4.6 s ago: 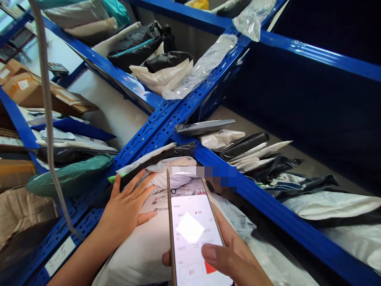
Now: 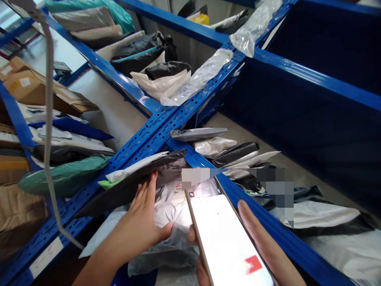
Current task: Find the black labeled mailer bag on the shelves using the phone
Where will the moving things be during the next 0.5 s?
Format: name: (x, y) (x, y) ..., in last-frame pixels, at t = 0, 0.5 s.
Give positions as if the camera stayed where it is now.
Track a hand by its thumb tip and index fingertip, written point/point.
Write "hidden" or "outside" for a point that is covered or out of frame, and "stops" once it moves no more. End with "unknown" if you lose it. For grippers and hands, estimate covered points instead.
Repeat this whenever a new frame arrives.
smartphone in tan case: (227, 238) (189, 213)
light gray poly mailer: (173, 214) (161, 215)
black poly mailer: (137, 183) (124, 190)
bright green mailer: (107, 184) (99, 184)
small white poly mailer: (136, 168) (127, 165)
right hand: (234, 198)/(197, 217) (196, 186)/(158, 219)

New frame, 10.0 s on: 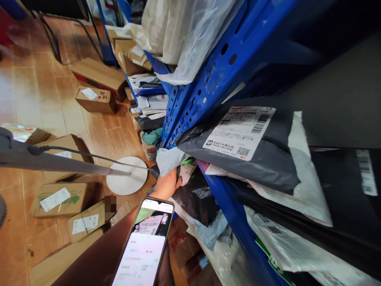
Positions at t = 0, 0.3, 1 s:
smartphone in tan case: hidden (156, 246) (172, 256)
small white poly mailer: (170, 159) (171, 159) (165, 151)
left hand: (179, 175)/(178, 161) (178, 175)/(180, 165) (186, 166)/(184, 167)

